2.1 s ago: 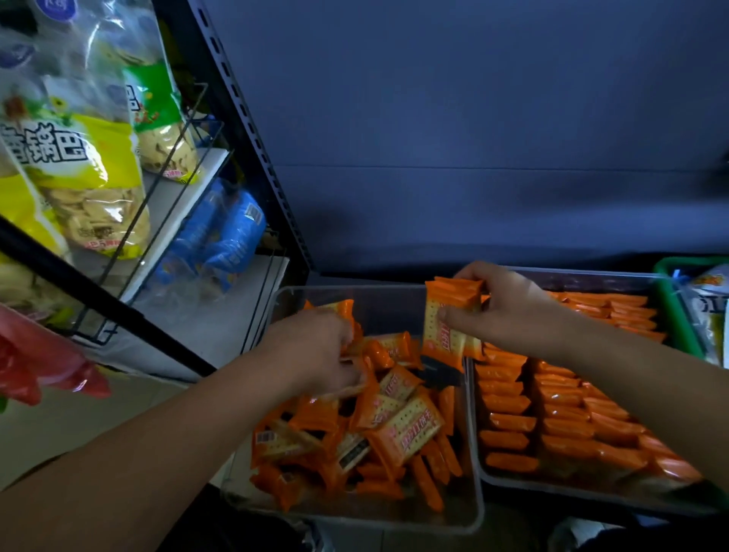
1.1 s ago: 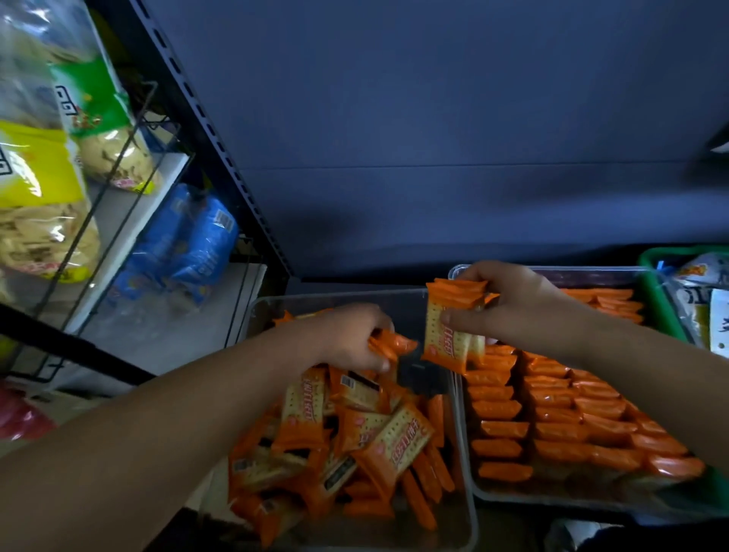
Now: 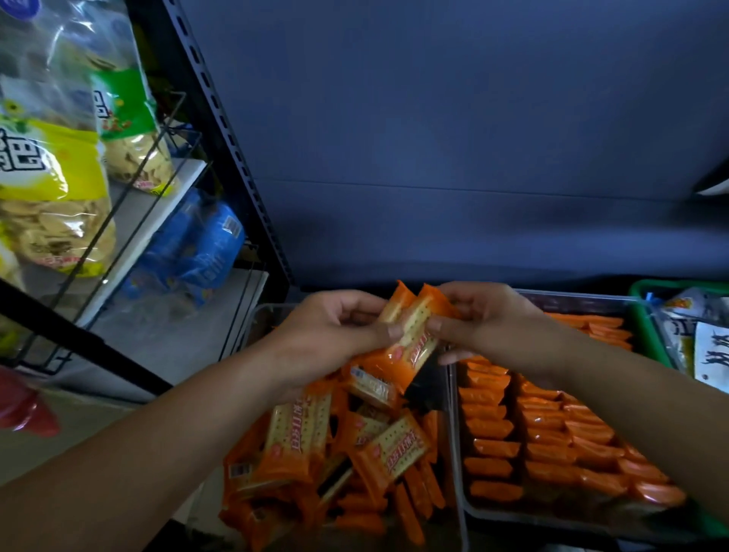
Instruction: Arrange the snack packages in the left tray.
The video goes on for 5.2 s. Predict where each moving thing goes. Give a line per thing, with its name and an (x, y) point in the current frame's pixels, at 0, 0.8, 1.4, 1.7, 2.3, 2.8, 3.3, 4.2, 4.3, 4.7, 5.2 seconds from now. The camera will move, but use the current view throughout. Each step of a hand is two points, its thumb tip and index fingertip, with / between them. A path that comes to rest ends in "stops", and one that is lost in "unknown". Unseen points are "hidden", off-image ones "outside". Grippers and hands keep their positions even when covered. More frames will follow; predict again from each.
stack of orange cracker packets: (418, 333) (444, 302) (421, 328) (440, 327) (412, 337) (404, 339) (393, 339) stops
orange cracker packet: (391, 319) (399, 335) (416, 330) (434, 332) (411, 346) (404, 352) (401, 357) hidden hidden hidden hidden
orange cracker packet: (372, 387) (372, 387) (372, 387) (372, 387) (345, 343) (357, 335) (360, 328) (401, 353) (400, 354) (396, 355) (395, 358)
orange cracker packet: hidden hidden hidden hidden hidden hidden hidden (370, 378) (371, 379) (373, 379) (359, 329)
left hand: (395, 334)/(396, 316) (382, 332)/(399, 302) (405, 324)/(399, 315) (373, 369)/(374, 358) (350, 354)/(339, 343) (371, 364)/(355, 342) (389, 360)/(368, 317) (366, 376)/(362, 377) (372, 374)/(366, 378) (372, 386)/(371, 378) (352, 325)/(357, 318)
right hand: (428, 323)/(415, 310) (459, 319)/(449, 292) (427, 334)/(419, 317) (434, 320)/(441, 295) (410, 341)/(411, 312) (414, 348)/(415, 301) (414, 313)/(418, 290) (409, 344)/(404, 325) (406, 349)/(403, 327) (403, 354)/(405, 335) (404, 340)/(405, 325)

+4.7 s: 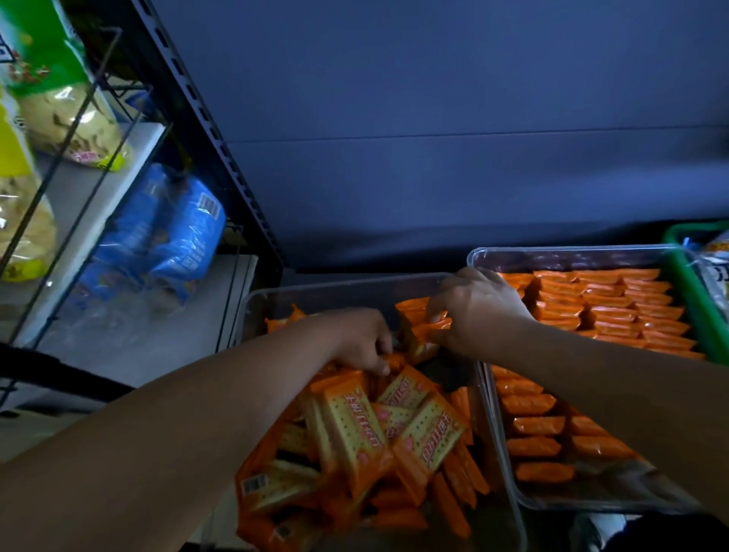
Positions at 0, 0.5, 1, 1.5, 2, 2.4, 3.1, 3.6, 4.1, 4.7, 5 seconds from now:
orange cracker packet: (391, 363) (374, 309) (432, 287) (448, 310) (428, 340) (427, 344) (449, 315) (439, 323) (428, 343) hidden hidden
orange cracker packet: hidden hidden hidden hidden (364, 323) (311, 329) (298, 336) stops
orange cracker packet: (429, 438) (429, 438) (429, 438) (429, 438) (429, 438) (429, 438) (429, 438) (429, 438) (377, 359) (403, 346) (467, 343)
orange cracker packet: (403, 390) (403, 390) (403, 390) (403, 390) (403, 390) (403, 390) (412, 385) (416, 375) (373, 350) (381, 354) (399, 342)
left hand: (391, 371)/(388, 361) (365, 306)/(371, 297) (417, 289)/(418, 276) (407, 348)/(400, 331) (356, 282)/(366, 286) (308, 281)/(322, 276) (421, 386)/(390, 364) (427, 388)/(391, 375) (381, 374)/(377, 336) (418, 354)/(395, 318) (409, 376)/(404, 306)
right hand: (424, 333)/(423, 311) (426, 317)/(424, 300) (458, 311)/(448, 298) (453, 293)/(452, 275) (431, 342)/(413, 315) (428, 343)/(406, 316) (456, 303)/(453, 288) (446, 311)/(432, 291) (438, 349)/(424, 321) (411, 345)/(394, 322) (464, 315)/(464, 301)

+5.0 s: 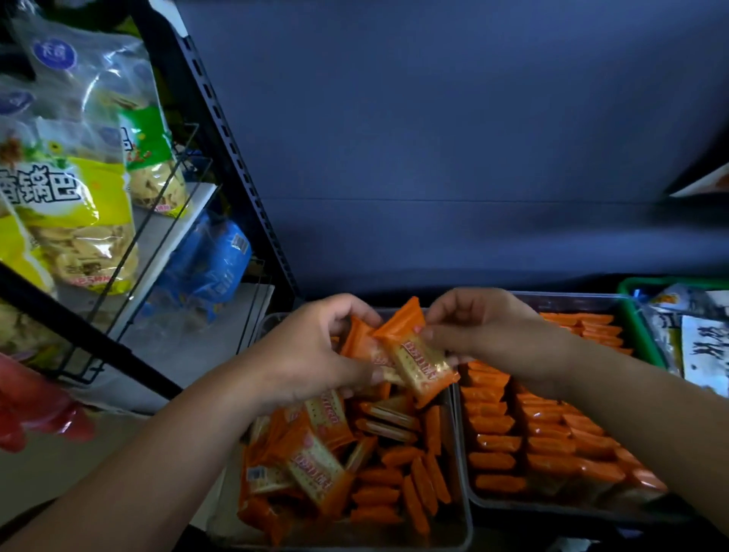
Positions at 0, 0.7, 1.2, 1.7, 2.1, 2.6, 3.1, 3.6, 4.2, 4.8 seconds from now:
orange cracker packet: (416, 354) (430, 319) (436, 320) (433, 340) (469, 340) (468, 341) (466, 345) (449, 348) (403, 380) (403, 393)
orange cracker packet: (372, 353) (398, 333) (401, 338) (429, 345) (465, 343) (466, 344) (463, 348) (448, 351) (403, 385) (404, 401)
bunch of orange cracker packets: hidden hidden hidden hidden hidden hidden (367, 438) (379, 401) (332, 363) (315, 372)
left hand: (379, 380)/(379, 328) (380, 318)/(388, 300) (374, 316)/(380, 300) (404, 324)/(395, 312) (386, 437)/(387, 396) (389, 425)/(379, 401) (412, 453)/(397, 402) (396, 430)/(404, 378) (358, 374)/(346, 328) (346, 375)/(331, 338)
right hand: (423, 337)/(425, 327) (442, 302)/(427, 293) (445, 296)/(424, 289) (418, 328)/(419, 311) (452, 334)/(454, 310) (457, 333)/(457, 312) (452, 340)/(454, 317) (439, 341)/(446, 311) (399, 377)/(404, 342) (406, 407)/(400, 363)

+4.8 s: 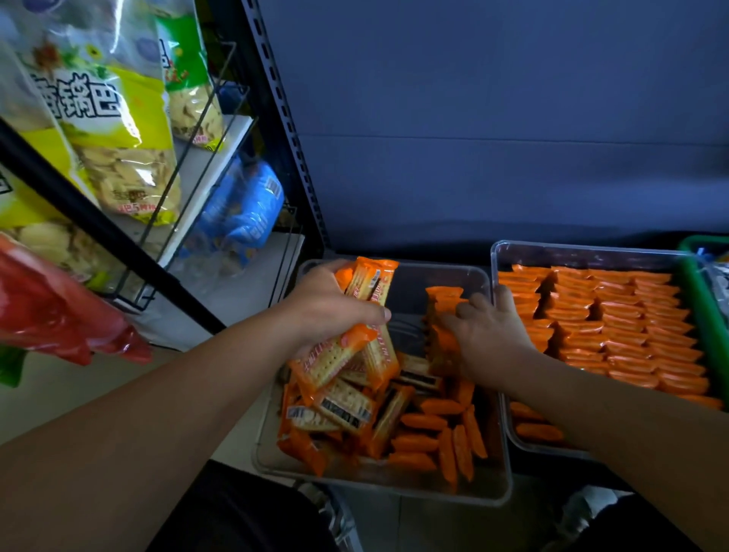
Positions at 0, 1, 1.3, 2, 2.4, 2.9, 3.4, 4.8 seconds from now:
bunch of orange cracker packets: (357, 316) (349, 323) (359, 313) (338, 308) stops
handful of orange cracker packets: hidden (436, 342) (441, 428) (389, 327) (401, 319) stops
orange cracker packet: hidden hidden hidden hidden hidden hidden (417, 371) (465, 346)
left hand: (393, 318)/(374, 282) (391, 287)/(371, 300) (378, 313)/(336, 295) (340, 299)/(323, 272) (447, 365)/(429, 369) (439, 375)/(437, 358) (418, 379)/(421, 374) (457, 312)/(450, 332)
right hand: (446, 356)/(440, 313) (410, 360)/(421, 310) (418, 430)/(422, 400) (374, 296)/(400, 298) (489, 341)/(493, 340) (458, 367)/(447, 368) (454, 345)/(435, 316) (482, 351)/(473, 327)

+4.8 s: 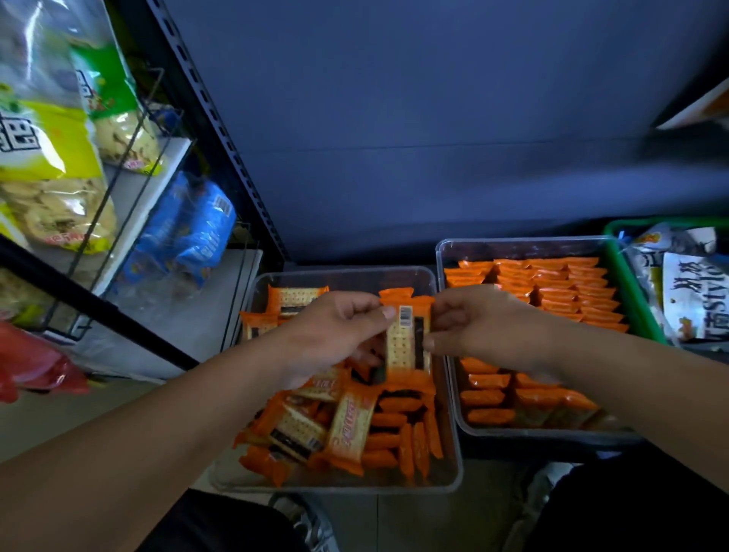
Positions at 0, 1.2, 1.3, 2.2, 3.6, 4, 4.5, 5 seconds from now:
orange cracker packet: (407, 341) (434, 301) (432, 307) (465, 310) (434, 321) (438, 316) (442, 311) (441, 321)
orange cracker packet: hidden hidden hidden hidden (384, 353) (401, 351) (379, 317) (343, 333)
left hand: (395, 310)/(393, 330) (422, 307)/(422, 282) (414, 311)/(414, 278) (461, 400)/(436, 380) (385, 340)/(387, 338) (410, 339)/(418, 325) (374, 296)/(377, 296) (408, 392)/(404, 380)
right hand: (422, 345)/(413, 323) (442, 293)/(433, 271) (446, 303)/(437, 264) (462, 299)/(457, 277) (435, 308)/(427, 292) (436, 303)/(433, 284) (442, 300)/(437, 282) (439, 311)/(437, 291)

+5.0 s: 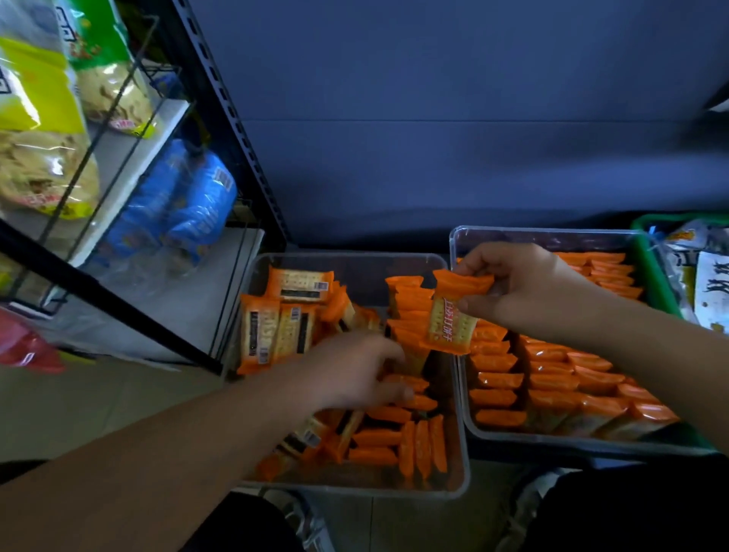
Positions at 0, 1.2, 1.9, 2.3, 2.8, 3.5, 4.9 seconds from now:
orange cracker packet: (454, 313) (458, 347) (472, 374) (492, 376) (488, 385) (495, 364) (410, 389)
small bunch of orange cracker packets: (423, 447) (423, 447) (424, 440) (419, 432) (425, 437) (395, 382) (360, 299)
orange cracker packet: hidden hidden (325, 384) (325, 384) (325, 384) hidden (352, 388)
left hand: (413, 388)/(409, 374) (406, 351)/(391, 351) (429, 472)/(443, 411) (422, 447)/(452, 393) (419, 465)/(441, 408) (392, 399)/(395, 351) (351, 376)/(339, 367)
right hand: (452, 302)/(451, 280) (465, 344)/(463, 320) (481, 362)/(487, 335) (501, 367)/(506, 337) (496, 373)/(502, 346) (504, 351)/(512, 327) (416, 385)/(412, 357)

